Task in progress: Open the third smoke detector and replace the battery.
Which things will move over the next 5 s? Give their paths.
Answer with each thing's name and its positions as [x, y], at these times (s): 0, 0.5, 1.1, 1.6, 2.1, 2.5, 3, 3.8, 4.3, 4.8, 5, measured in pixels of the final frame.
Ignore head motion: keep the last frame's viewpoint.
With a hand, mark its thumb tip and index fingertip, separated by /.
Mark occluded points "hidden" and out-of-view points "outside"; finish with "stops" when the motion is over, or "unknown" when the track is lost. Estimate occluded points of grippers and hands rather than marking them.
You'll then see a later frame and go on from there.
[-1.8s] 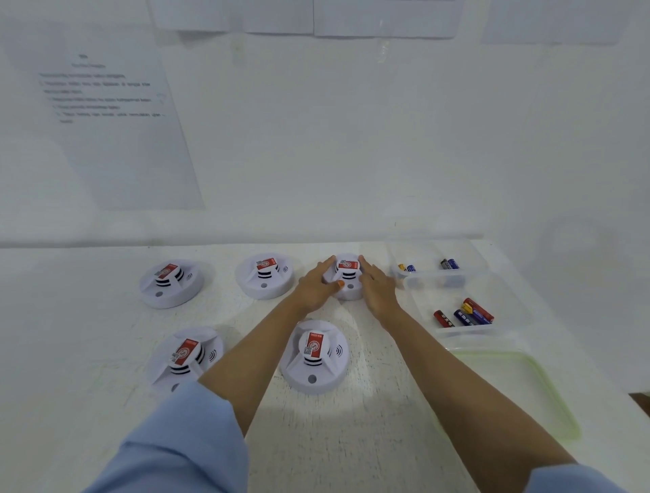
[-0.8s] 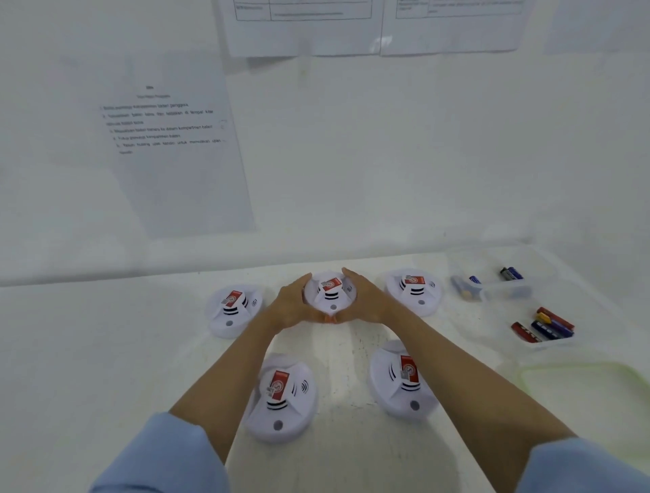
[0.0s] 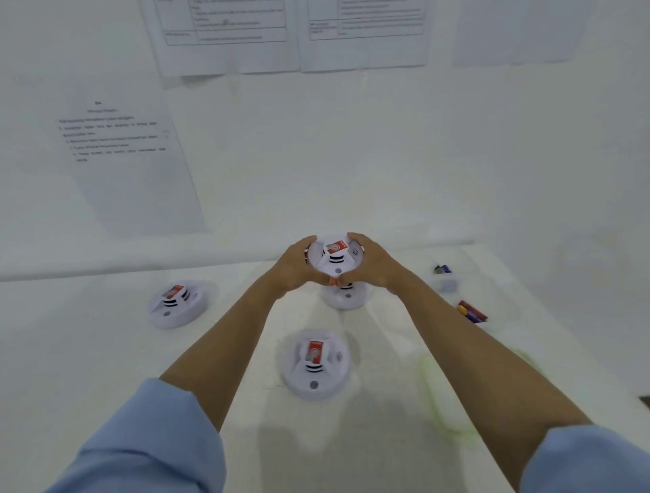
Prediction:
white round smoke detector: [335, 255] [421, 249] [445, 233] [443, 247] [435, 246] [430, 245] [430, 247] [429, 253] stops
white detector back plate: hidden hidden [433, 234] [428, 248] [421, 247] stops
left hand: [336, 284]/[332, 249] [427, 283]/[388, 227] [465, 269]/[426, 215] [451, 286]/[422, 224] [437, 283]/[412, 224] [440, 282]/[409, 226] [439, 283]/[414, 227] [440, 292]/[411, 233] [441, 291]/[414, 232] [431, 290]/[412, 229] [439, 291]/[411, 229]
right hand: [335, 282]/[347, 237] [424, 273]/[421, 228] [447, 231]/[440, 223] [438, 247]/[444, 228] [429, 267]/[424, 218] [427, 263]/[417, 223] [426, 267]/[414, 226] [430, 277]/[415, 232] stops

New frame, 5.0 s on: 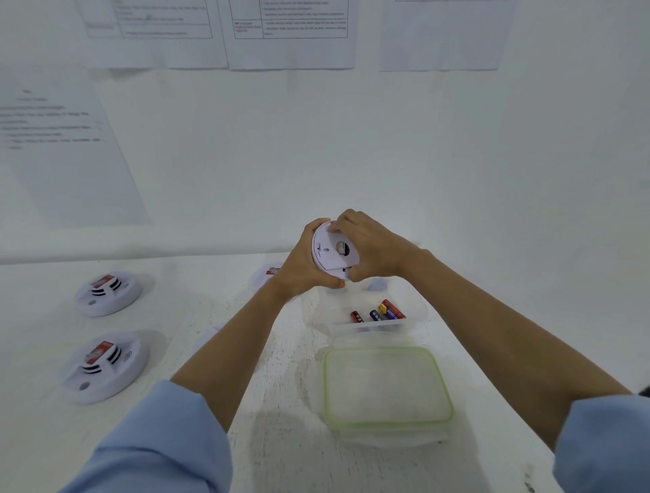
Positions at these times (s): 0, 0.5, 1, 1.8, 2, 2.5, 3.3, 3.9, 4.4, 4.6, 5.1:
white round smoke detector: [334, 250] [331, 252] [320, 281] [317, 289] [316, 273] [326, 265] [329, 259] [323, 261] [312, 256] [310, 256] [316, 253]
white detector back plate: [341, 248] [351, 252] [370, 305] [373, 379] stops
black battery: hidden hidden [344, 270] [344, 270] [344, 270] [344, 270] [349, 261] [342, 263] [344, 276] [344, 301] [334, 318]
left hand: [347, 289]/[333, 228] [345, 292]/[327, 232] [335, 325]/[310, 254] [338, 338]/[309, 260] [332, 319]/[310, 247] [336, 305]/[320, 244] [338, 295]/[325, 239] [332, 298]/[317, 240] [320, 293]/[305, 235] [319, 293]/[302, 234] [326, 290]/[308, 232]
right hand: [348, 275]/[336, 233] [359, 277]/[346, 232] [380, 342]/[362, 287] [334, 303]/[324, 266] [331, 284]/[324, 256] [338, 271]/[333, 249] [342, 276]/[342, 258] [336, 268]/[331, 246] [347, 298]/[340, 265] [344, 312]/[342, 282] [327, 246]/[333, 242]

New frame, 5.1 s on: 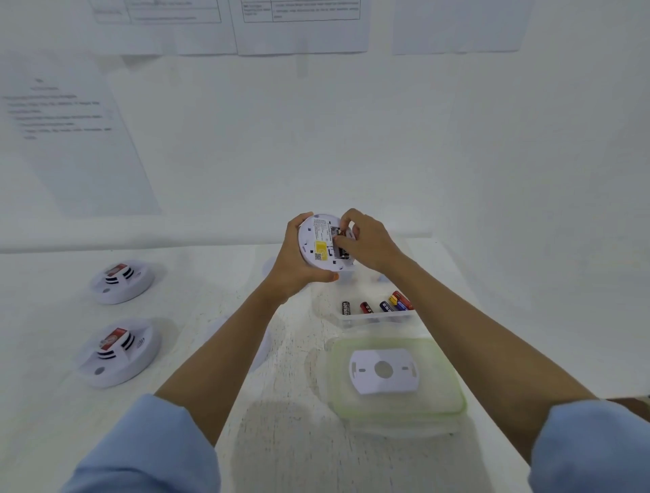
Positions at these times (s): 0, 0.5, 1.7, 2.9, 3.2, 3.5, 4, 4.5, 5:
white round smoke detector: [326, 243] [326, 241] [319, 234] [315, 228] [311, 228] [310, 228] [314, 230] [317, 254] [320, 315]
black battery: [342, 245] [342, 243] [352, 309] stops
blue and yellow battery: hidden hidden [352, 225] [324, 225] [323, 232] stops
blue and yellow battery: hidden hidden [336, 262] [336, 262] [336, 262] [338, 261] [334, 206] [338, 256] [339, 324]
left hand: [336, 280]/[318, 222] [336, 280]/[316, 221] [328, 270]/[306, 215] [325, 263]/[304, 209] [322, 259]/[300, 208] [322, 259]/[300, 210] [326, 265]/[303, 212] [333, 299]/[308, 234] [333, 369]/[307, 288]
right hand: [337, 236]/[344, 231] [338, 234]/[345, 225] [348, 232]/[350, 222] [327, 225]/[327, 216] [343, 254]/[340, 256] [339, 267]/[343, 266] [336, 201]/[338, 190] [335, 244]/[332, 239] [379, 368]/[368, 333]

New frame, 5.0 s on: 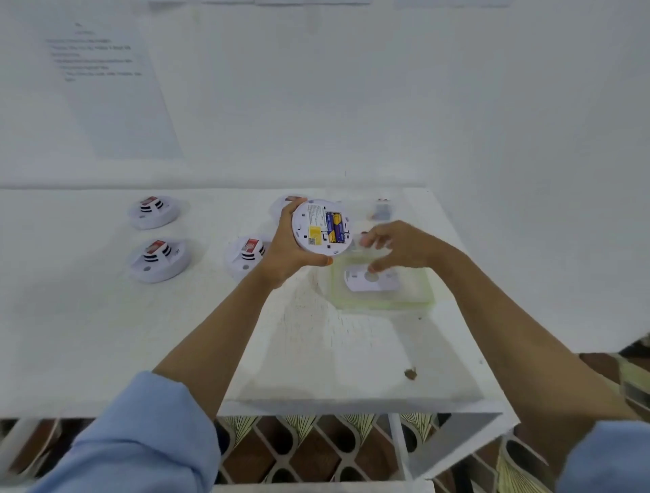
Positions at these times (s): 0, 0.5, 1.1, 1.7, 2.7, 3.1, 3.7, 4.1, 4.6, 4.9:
white round smoke detector: [322, 228] [318, 234] [326, 187] [328, 176] [311, 169] [272, 169] [217, 191] [216, 192] [222, 195] [222, 196]
white detector back plate: [371, 278] [365, 279] [333, 185] [331, 174] [316, 169] hidden hidden hidden hidden hidden
left hand: [331, 267]/[312, 208] [331, 275]/[305, 213] [339, 214]/[327, 166] [331, 209]/[323, 161] [331, 189]/[310, 149] [260, 177]/[243, 155] [213, 203]/[210, 177] stops
right hand: [367, 269]/[360, 246] [368, 296]/[365, 263] [328, 202]/[328, 170] [329, 191]/[321, 157] [311, 169]/[309, 158] [275, 164]/[289, 148] [214, 205]/[229, 181] [219, 203]/[215, 188] [222, 210]/[237, 186] [221, 210]/[238, 185]

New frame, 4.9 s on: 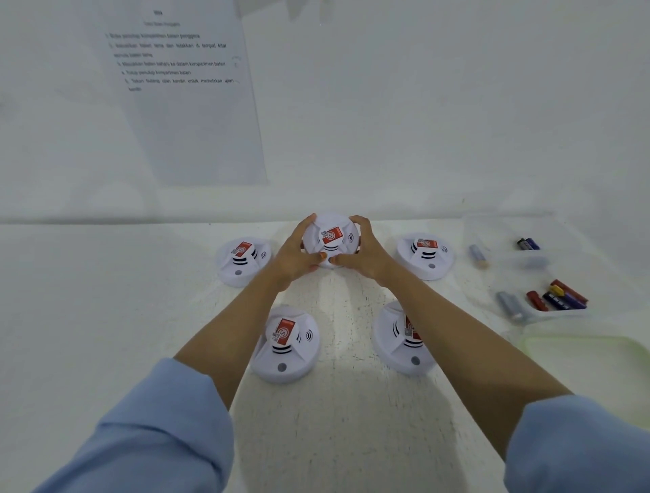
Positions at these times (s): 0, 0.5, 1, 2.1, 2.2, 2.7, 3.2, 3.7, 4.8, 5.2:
white round smoke detector: [331, 240] [330, 240] [330, 241] [330, 241] [330, 240] [330, 240] [330, 241] [330, 240] [334, 253] [333, 258]
left hand: [328, 255]/[316, 218] [328, 255]/[316, 217] [326, 256]/[316, 219] [326, 256]/[317, 219] [327, 255]/[316, 218] [327, 255]/[316, 218] [327, 255]/[316, 219] [326, 256]/[315, 219] [326, 260]/[317, 231] [325, 260]/[317, 236]
right hand: [333, 260]/[348, 223] [339, 256]/[342, 220] [339, 255]/[340, 223] [339, 255]/[341, 223] [339, 255]/[341, 223] [338, 255]/[340, 223] [339, 254]/[341, 223] [338, 254]/[340, 223] [340, 261]/[342, 236] [339, 264]/[344, 240]

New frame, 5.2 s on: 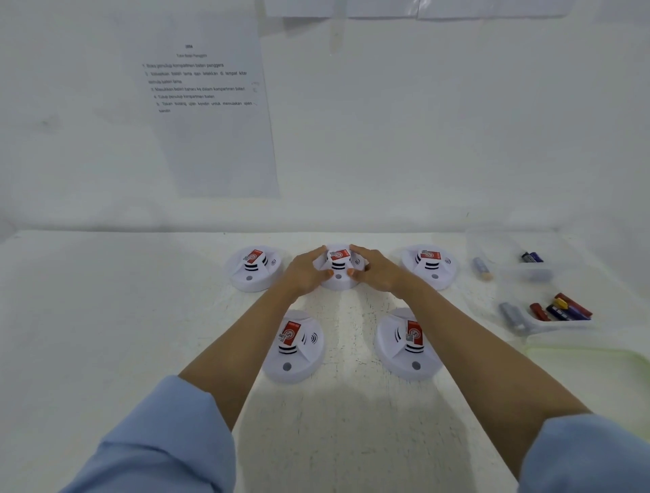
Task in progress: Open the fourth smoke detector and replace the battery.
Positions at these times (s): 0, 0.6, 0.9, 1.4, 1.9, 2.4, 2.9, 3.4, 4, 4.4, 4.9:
white round smoke detector: [292, 346] [292, 346] [293, 341] [317, 309] [485, 247] [519, 233] [532, 242] [533, 248] [531, 243] stops
left hand: [332, 268]/[325, 246] [294, 318]/[288, 293] [283, 391]/[281, 309] [312, 355]/[308, 276] [492, 294]/[477, 197] [546, 285]/[510, 209] [554, 286]/[524, 214] [543, 290]/[522, 221] [544, 284]/[530, 216] [551, 284]/[530, 217] [546, 286]/[524, 218]
right hand: [345, 272]/[350, 250] [295, 325]/[314, 283] [292, 381]/[311, 313] [315, 352]/[328, 283] [492, 276]/[489, 209] [535, 234]/[518, 226] [542, 245]/[537, 222] [545, 251]/[541, 223] [541, 263]/[528, 217] [541, 263]/[524, 221] [538, 270]/[521, 224]

